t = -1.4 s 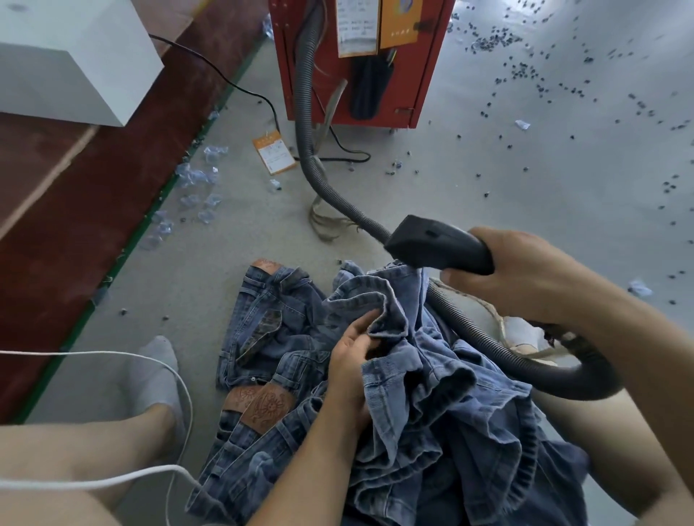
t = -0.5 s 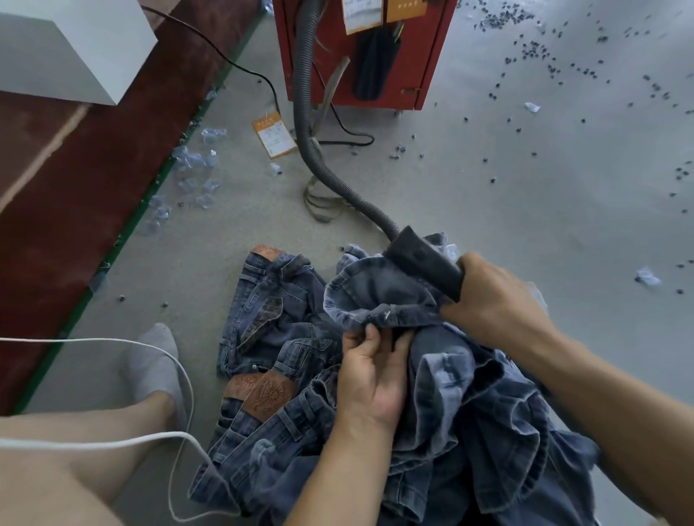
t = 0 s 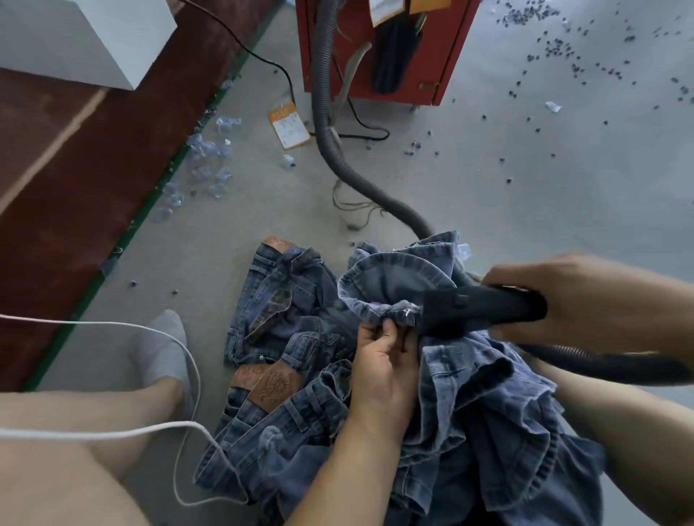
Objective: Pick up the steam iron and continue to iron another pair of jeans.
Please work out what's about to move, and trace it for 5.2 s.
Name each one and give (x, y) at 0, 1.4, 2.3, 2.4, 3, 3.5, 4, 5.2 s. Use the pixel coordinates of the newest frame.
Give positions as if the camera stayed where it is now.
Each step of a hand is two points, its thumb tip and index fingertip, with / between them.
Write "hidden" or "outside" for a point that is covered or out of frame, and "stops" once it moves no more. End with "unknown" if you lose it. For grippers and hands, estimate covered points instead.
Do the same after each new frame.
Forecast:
black handheld steam iron with hose: (477, 309) (452, 246) (448, 227) (445, 224) (466, 236) (533, 254) (461, 273) (493, 228)
bunch of blue jeans: (461, 385) (439, 378) (449, 372) (444, 369) (470, 382) (466, 380) (463, 380) (467, 389)
left hand: (397, 322)/(391, 310) (368, 346)/(377, 323) (423, 310)/(417, 316) (401, 268)/(415, 295) (421, 295)/(430, 296) (420, 310)/(408, 302) (405, 310)/(403, 301) (439, 292)/(451, 302)
right hand: (486, 333)/(481, 300) (457, 279)/(467, 243) (446, 257)/(463, 263) (441, 255)/(461, 260) (459, 280)/(470, 271) (536, 294)/(547, 266) (464, 292)/(478, 292) (478, 269)/(491, 261)

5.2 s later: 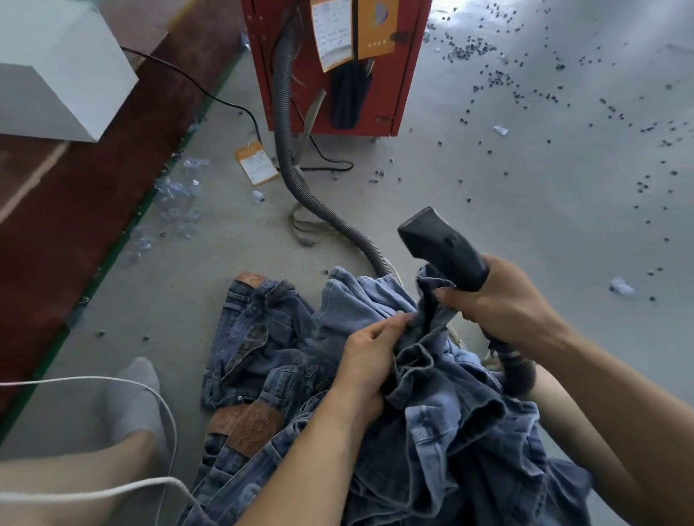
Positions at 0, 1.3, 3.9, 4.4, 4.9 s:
black handheld steam iron with hose: (447, 252) (474, 292) hidden (372, 266) (387, 215)
bunch of blue jeans: (439, 410) (435, 411) hidden (392, 348) (396, 351)
left hand: (406, 316)/(418, 324) (392, 343)/(406, 331) unknown
right hand: (438, 292)/(448, 283) (493, 320)/(488, 293) unknown

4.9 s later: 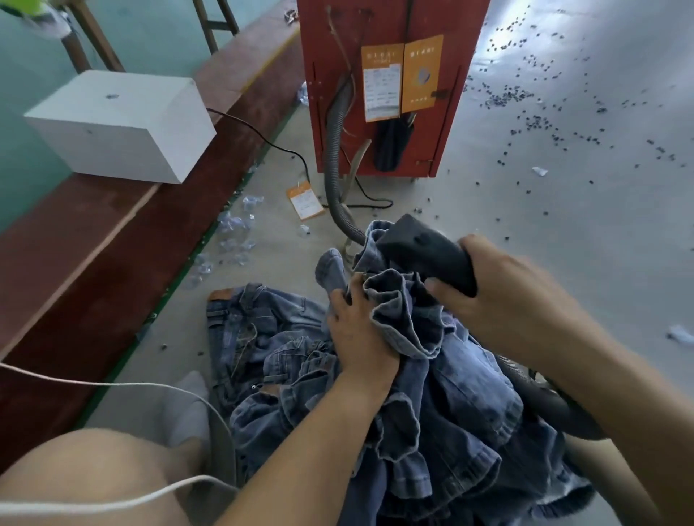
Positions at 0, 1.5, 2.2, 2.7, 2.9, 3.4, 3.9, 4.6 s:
black handheld steam iron with hose: (429, 254) (548, 267) (534, 273) (574, 242) (517, 278) (537, 246) (508, 208) (439, 180)
bunch of blue jeans: (434, 380) (423, 370) (426, 364) (419, 370) (416, 372) (419, 370) (420, 373) (439, 368)
left hand: (387, 297)/(372, 283) (393, 295)/(382, 283) (386, 277)/(370, 276) (383, 293)/(367, 277) (383, 295)/(365, 282) (389, 294)/(374, 281) (394, 303)/(374, 288) (422, 277)/(386, 225)
right hand: (422, 283)/(445, 275) (555, 304)/(550, 284) (537, 303)/(542, 287) (565, 269)/(572, 257) (515, 300)/(524, 294) (527, 269)/(535, 261) (497, 229)/(513, 223) (446, 236)/(448, 242)

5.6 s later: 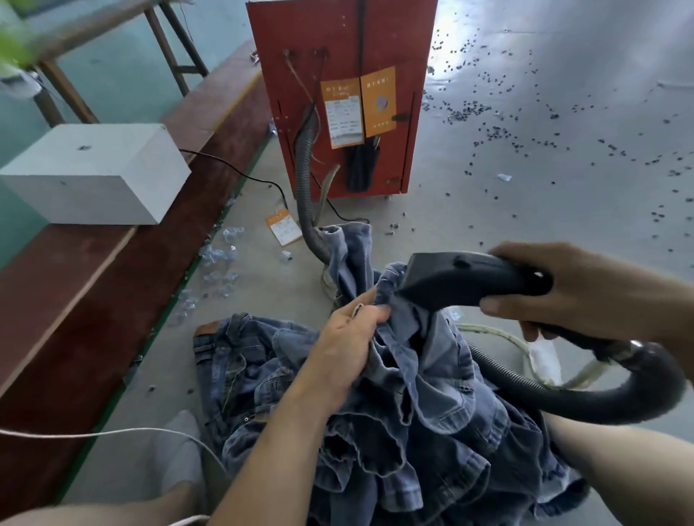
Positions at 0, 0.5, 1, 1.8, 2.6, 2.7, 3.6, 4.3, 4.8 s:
black handheld steam iron with hose: (468, 280) (448, 270) (424, 254) (412, 328) (441, 366) (427, 399) (461, 343) (438, 315) (431, 361)
bunch of blue jeans: (412, 390) (422, 402) (409, 391) (404, 418) (417, 460) (416, 469) (417, 460) (415, 462) (406, 461)
left hand: (385, 308)/(407, 289) (406, 322)/(425, 302) (313, 288)/(356, 280) (316, 323)/(372, 327) (304, 352)/(360, 347) (318, 364)/(370, 355) (318, 367)/(378, 353) (341, 382)/(389, 365) (334, 376)/(380, 354)
right hand: (480, 306)/(471, 282) (458, 298)/(460, 287) (419, 295)/(435, 266) (428, 367)/(423, 331) (452, 412)/(451, 386) (443, 444)/(433, 407) (469, 384)/(474, 375) (442, 355)/(446, 344) (434, 395)/(444, 393)

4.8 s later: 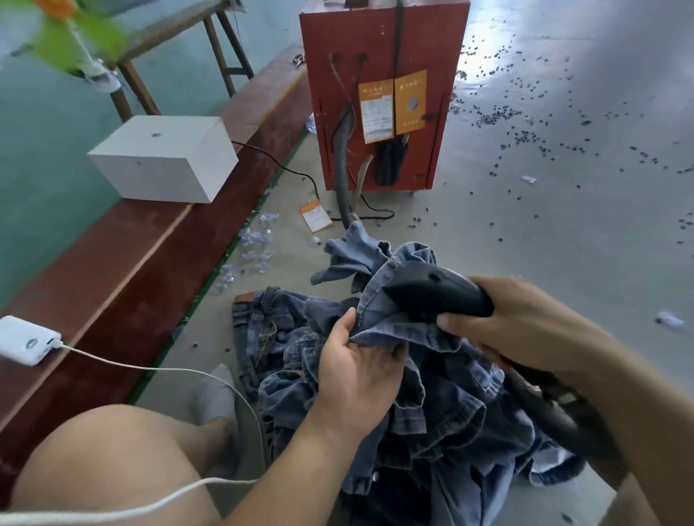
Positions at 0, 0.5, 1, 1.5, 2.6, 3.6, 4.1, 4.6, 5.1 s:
black handheld steam iron with hose: (438, 293) (471, 236) (464, 242) (505, 220) (439, 292) (511, 271) (489, 302) (500, 294) (484, 313)
bunch of blue jeans: (414, 380) (421, 371) (423, 373) (421, 373) (417, 382) (422, 362) (417, 363) stops
left hand: (361, 311)/(398, 301) (373, 321)/(407, 310) (376, 316)/(413, 308) (429, 339)/(443, 328) (425, 349)/(428, 339) (442, 308)/(444, 287) (444, 316)/(440, 289) (438, 323)/(443, 295) (447, 313)/(444, 282)
right hand: (439, 318)/(446, 317) (457, 259)/(475, 271) (457, 269)/(476, 279) (478, 243)/(493, 256) (440, 336)/(457, 316) (500, 291)/(516, 289) (481, 326)/(498, 317) (493, 319)/(508, 309) (483, 340)/(490, 321)

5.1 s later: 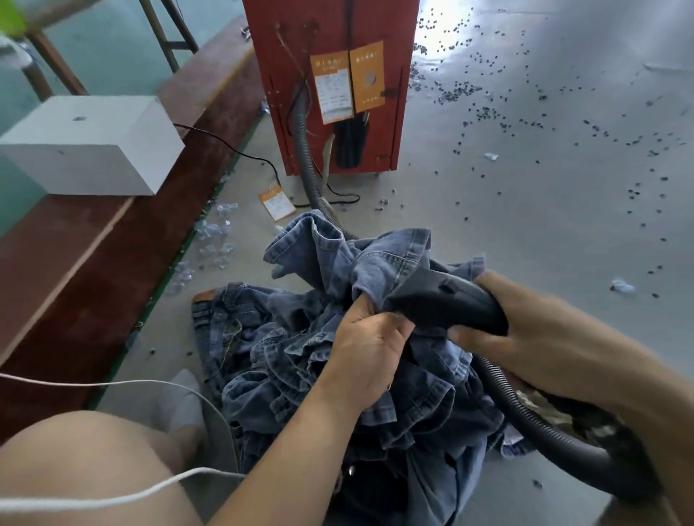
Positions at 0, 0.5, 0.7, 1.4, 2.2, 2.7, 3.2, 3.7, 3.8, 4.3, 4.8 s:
black handheld steam iron with hose: (449, 303) (460, 282) (447, 260) (463, 199) (445, 279) (405, 263) (369, 284) (363, 313) (369, 297) (403, 256) (393, 271)
bunch of blue jeans: (385, 363) (384, 361) (386, 363) (386, 346) (383, 358) (386, 368) (388, 370) (385, 370) (385, 368) (392, 364) (392, 353)
left hand: (412, 303)/(408, 269) (399, 308)/(402, 276) (401, 336)/(412, 295) (351, 333)/(376, 318) (348, 333)/(351, 285) (353, 315)/(358, 295) (348, 311)/(357, 307) (345, 315)/(349, 304) (350, 312)/(353, 304) (360, 353)/(381, 339) (371, 285)/(336, 294)
right hand: (450, 333)/(457, 311) (452, 311)/(468, 298) (438, 285)/(452, 277) (437, 233)/(468, 256) (446, 309)/(452, 293) (404, 290)/(422, 297) (368, 307)/(387, 303) (371, 338)/(386, 330) (373, 321)/(391, 317) (403, 281)/(420, 289) (382, 299)/(407, 288)

